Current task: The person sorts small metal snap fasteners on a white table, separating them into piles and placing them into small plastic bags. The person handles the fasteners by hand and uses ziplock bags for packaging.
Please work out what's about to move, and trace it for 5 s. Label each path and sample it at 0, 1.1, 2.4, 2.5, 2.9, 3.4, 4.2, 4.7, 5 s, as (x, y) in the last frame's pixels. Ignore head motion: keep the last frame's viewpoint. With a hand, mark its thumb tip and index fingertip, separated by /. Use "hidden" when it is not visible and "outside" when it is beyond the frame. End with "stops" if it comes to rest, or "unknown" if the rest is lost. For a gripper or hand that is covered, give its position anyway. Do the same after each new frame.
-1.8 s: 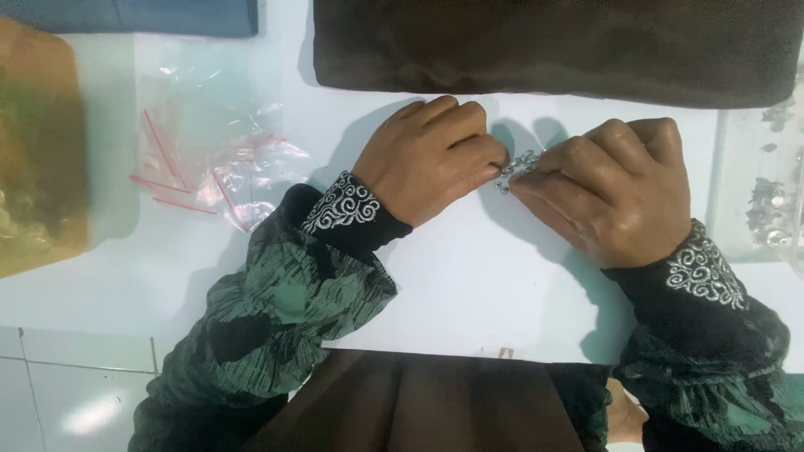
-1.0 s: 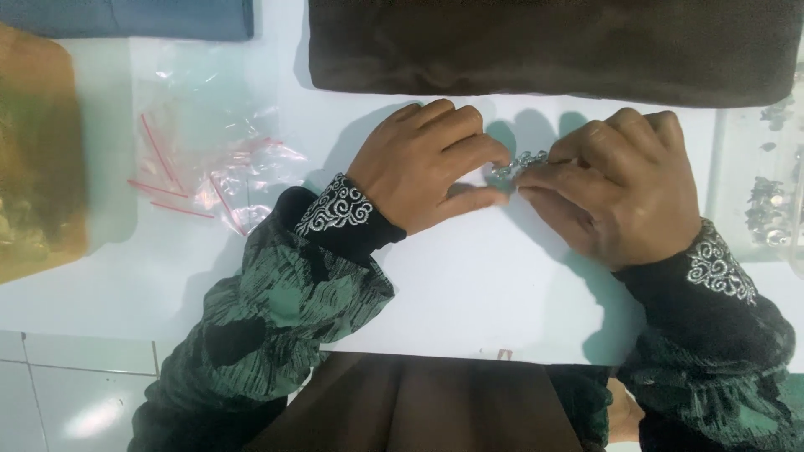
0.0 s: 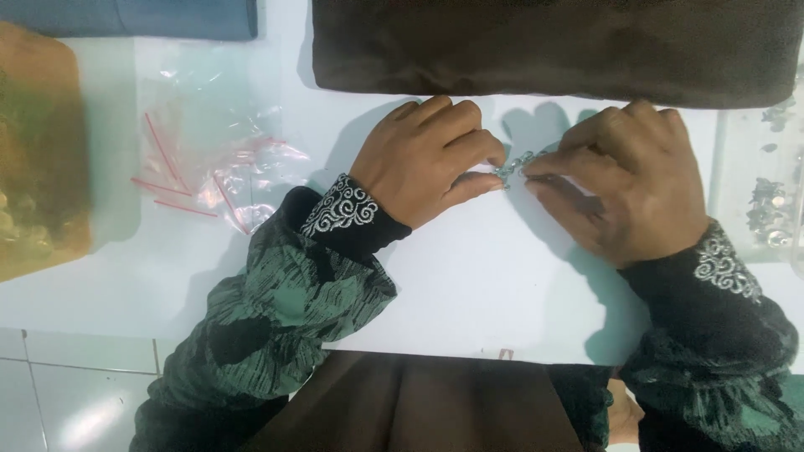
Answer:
small silver snap fasteners: (518, 166) (524, 174) (512, 188) stops
small clear ziplock bag with red seal: hidden hidden (247, 169) (248, 171) (341, 204) (445, 98) (461, 144) (465, 139) (449, 135)
left hand: (503, 178)/(488, 161) (499, 183)/(485, 163) (228, 182)/(234, 140) (222, 181)/(229, 140) (325, 225)/(305, 166) (424, 95)/(447, 95) (476, 139)/(464, 122) (453, 118)/(455, 115) (460, 131)/(437, 127)
right hand: (528, 173)/(537, 169) (542, 200)/(530, 146) (281, 207)/(283, 195) (291, 206)/(292, 199) (393, 211)/(389, 217) (500, 129)/(488, 117) (486, 129)/(494, 87) (486, 131)/(496, 87) (478, 142)/(474, 128)

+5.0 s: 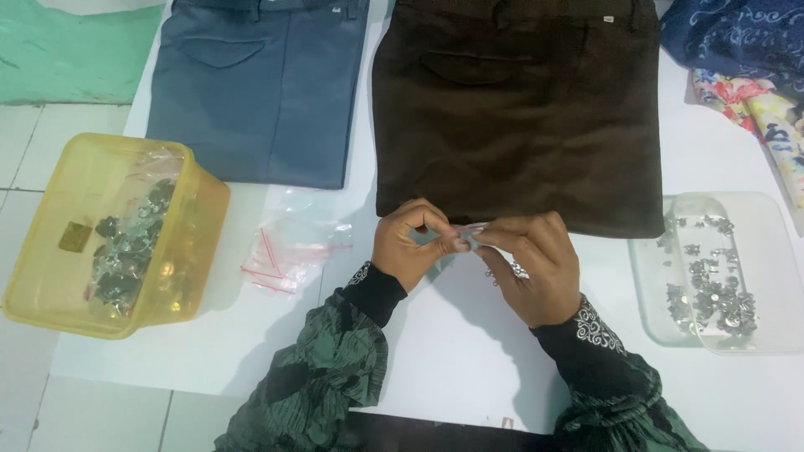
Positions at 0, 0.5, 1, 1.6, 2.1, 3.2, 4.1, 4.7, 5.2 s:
small clear ziplock bag with red seal: (462, 239) (460, 231) (455, 243) (453, 246) (451, 245) (458, 252) (458, 252) (473, 270) (453, 244)
left hand: (468, 238)/(455, 236) (482, 250)/(460, 211) (472, 242)/(465, 225) (482, 255)/(473, 216) (466, 246)/(457, 229) (490, 266)/(485, 246) (487, 264)/(481, 247) (499, 285)/(481, 264) (485, 259)/(475, 239)
right hand: (479, 242)/(476, 233) (460, 256)/(463, 255) (466, 255)/(467, 250) (461, 258)/(454, 236) (454, 275)/(451, 231) (503, 281)/(498, 263) (501, 263)/(496, 265) (489, 272)/(486, 267) (498, 279)/(494, 246)

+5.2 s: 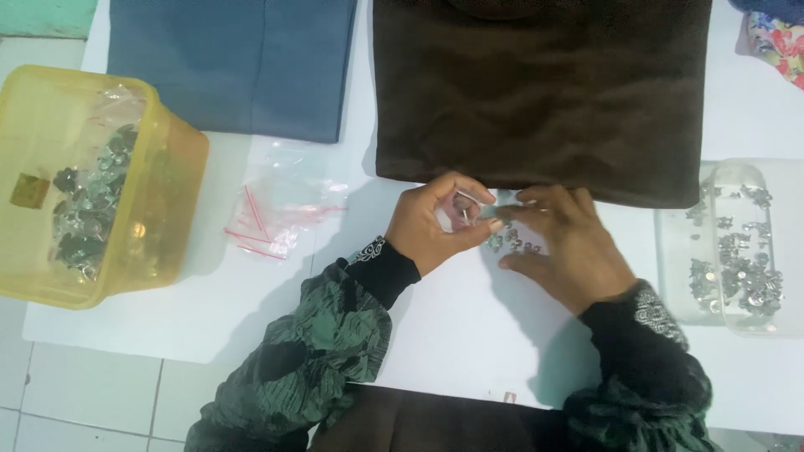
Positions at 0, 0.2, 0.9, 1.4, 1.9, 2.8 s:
small silver snap fasteners: (513, 240) (515, 240) (526, 243) (533, 244) (520, 231) (502, 213)
small clear ziplock bag with red seal: (462, 211) (467, 215) (468, 218) (468, 219) (481, 235) (464, 214)
left hand: (498, 229)/(488, 206) (499, 233)/(491, 208) (500, 237)/(493, 214) (497, 239)/(494, 216) (507, 253)/(496, 231) (499, 233)/(491, 208)
right hand: (509, 250)/(506, 214) (493, 246)/(489, 235) (505, 235)/(502, 237) (521, 230)/(516, 232) (505, 241)/(500, 236) (490, 249)/(482, 242)

